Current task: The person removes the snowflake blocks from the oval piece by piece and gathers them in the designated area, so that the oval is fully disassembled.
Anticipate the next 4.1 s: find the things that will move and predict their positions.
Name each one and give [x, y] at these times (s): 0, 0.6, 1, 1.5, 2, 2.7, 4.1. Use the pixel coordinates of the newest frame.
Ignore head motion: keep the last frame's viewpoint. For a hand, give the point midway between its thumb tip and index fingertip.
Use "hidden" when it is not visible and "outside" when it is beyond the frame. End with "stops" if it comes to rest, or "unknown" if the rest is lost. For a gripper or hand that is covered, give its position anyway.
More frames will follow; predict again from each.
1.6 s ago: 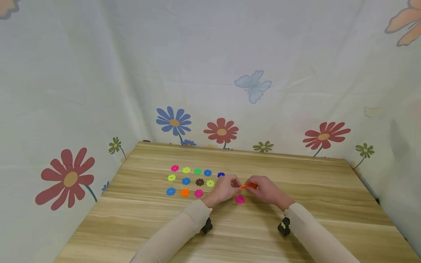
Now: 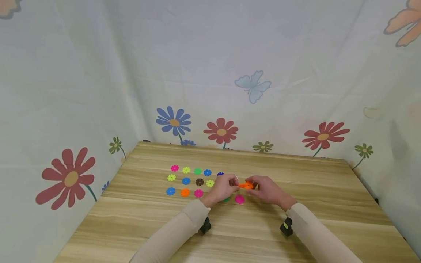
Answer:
orange snowflake block: [240, 186] [239, 185] [240, 185] [239, 184] [239, 184] [235, 184] [252, 207]
orange snowflake block: [248, 186] [246, 186] [246, 186] [246, 185] [246, 185] [252, 186] [262, 185]
left hand: [235, 185] [237, 185] [237, 185] [237, 184] [237, 184] [233, 184] [247, 206]
right hand: [241, 185] [237, 185] [238, 187] [238, 186] [239, 186] [244, 185] [254, 184]

